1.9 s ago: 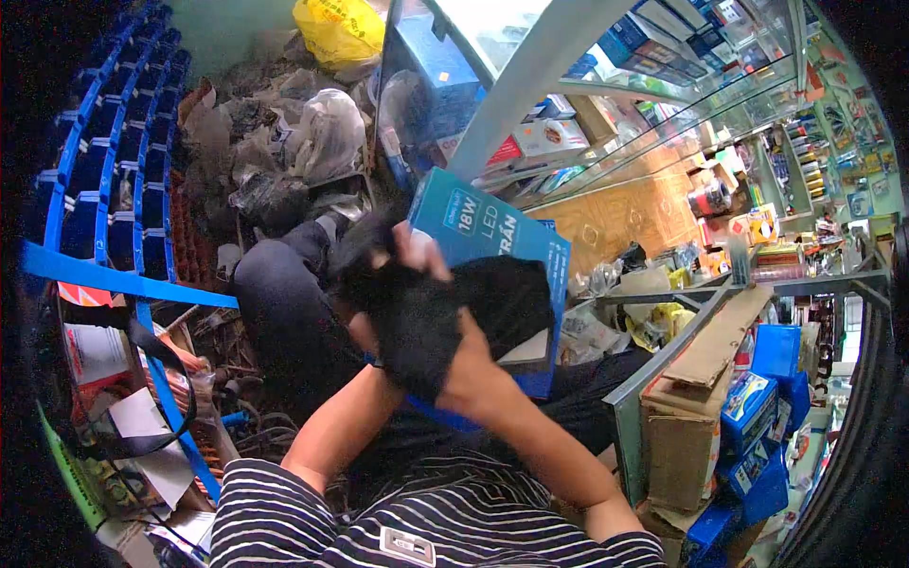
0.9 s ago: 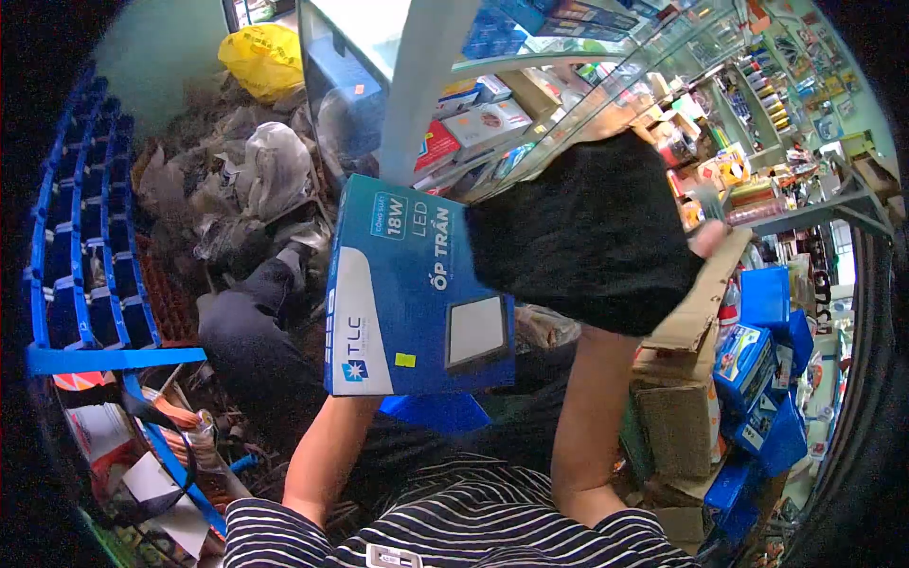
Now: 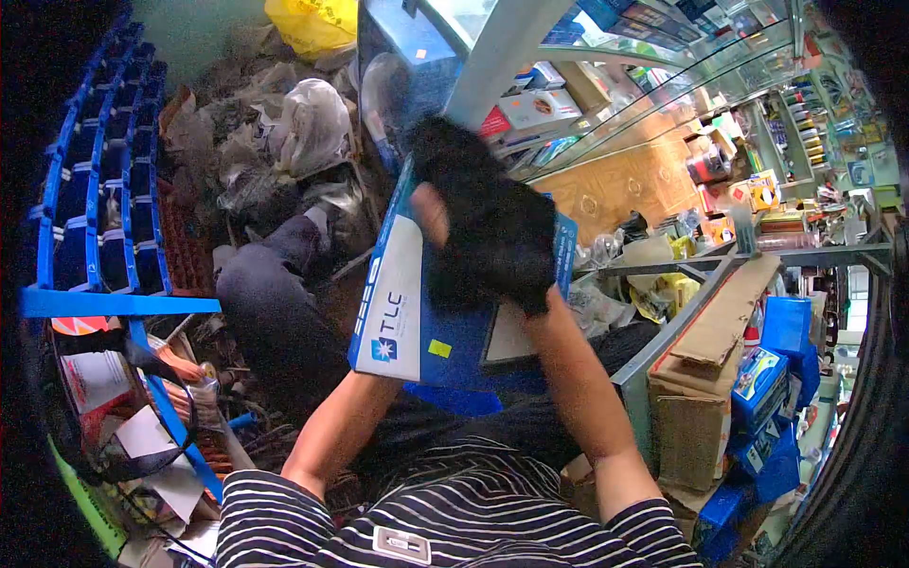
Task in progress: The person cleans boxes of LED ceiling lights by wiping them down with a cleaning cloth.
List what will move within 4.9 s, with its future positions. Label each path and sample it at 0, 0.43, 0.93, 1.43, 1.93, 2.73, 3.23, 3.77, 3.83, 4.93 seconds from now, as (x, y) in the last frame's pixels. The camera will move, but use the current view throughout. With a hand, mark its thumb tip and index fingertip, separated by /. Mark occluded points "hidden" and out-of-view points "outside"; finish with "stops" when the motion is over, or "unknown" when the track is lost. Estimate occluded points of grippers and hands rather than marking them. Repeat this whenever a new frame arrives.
blue TLC LED ceiling light box: (452, 295) (455, 295) (469, 285) (475, 285) (484, 295) (503, 276) (506, 306) (537, 318) (531, 316) (511, 284)
black cleaning cloth: (487, 224) (507, 244) (536, 257) (528, 273) (554, 244) (582, 291) (536, 279) (568, 275) (564, 275) (585, 283)
left hand: (360, 265)/(425, 231) (364, 270)/(434, 238) (381, 269)/(452, 244) (389, 264)/(464, 246) (389, 270)/(465, 256) (514, 305)/(518, 241) (492, 336)/(511, 289) (520, 336)/(540, 295) (518, 332)/(536, 290) (494, 301)/(514, 259)
right hand: (432, 255)/(436, 208) (458, 256)/(464, 215) (487, 258)/(498, 228) (473, 281)/(482, 251) (509, 241)/(526, 217) (568, 224)/(547, 225) (526, 240)/(508, 246) (545, 251)/(536, 249) (535, 252)/(531, 249) (576, 232)/(561, 232)

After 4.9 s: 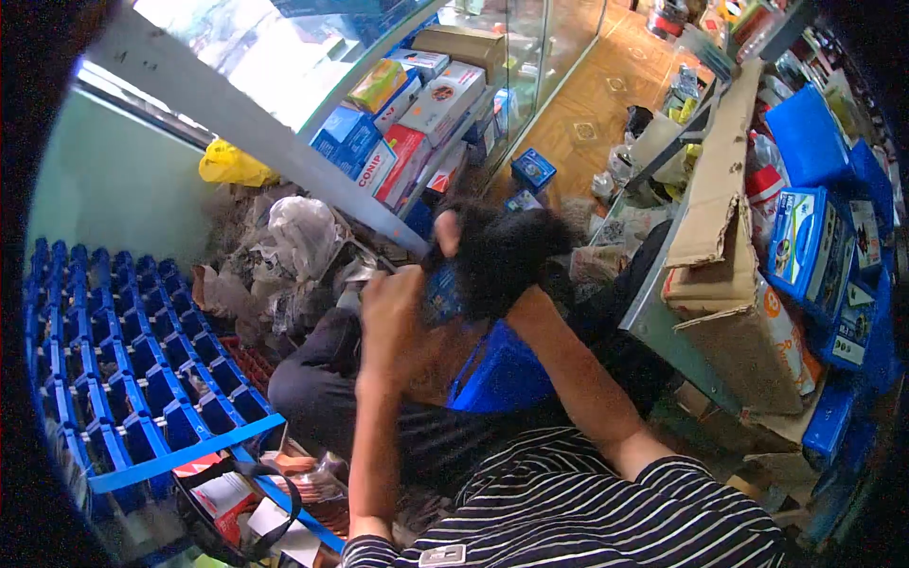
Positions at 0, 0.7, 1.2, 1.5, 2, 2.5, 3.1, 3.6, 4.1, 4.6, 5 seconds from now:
blue TLC LED ceiling light box: (445, 294) (450, 297) (442, 298) (469, 295) (428, 273) (431, 307) (436, 310) (445, 238) (425, 254) (396, 268) (409, 283)
black cleaning cloth: (500, 256) (484, 230) (506, 219) (548, 218) (542, 260) (451, 284) (482, 221) (371, 235) (378, 256) (390, 254) (365, 227)
left hand: (443, 316)/(428, 274) (448, 319)/(435, 282) (441, 321)/(427, 288) (437, 339)/(427, 302) (392, 309)/(339, 276) (446, 331)/(424, 297) (439, 337)/(412, 299) (351, 279)/(373, 254) (340, 287)/(364, 268) (331, 298)/(353, 277) (340, 307)/(358, 289)
right hand: (442, 224)/(449, 225) (445, 223)/(434, 181) (470, 211)/(478, 207) (522, 209)/(527, 205) (521, 205)/(511, 213) (397, 264)/(417, 257) (470, 212)/(472, 191) (387, 302)/(359, 268) (408, 293)/(414, 281) (420, 255)/(423, 238) (382, 233)/(376, 206)

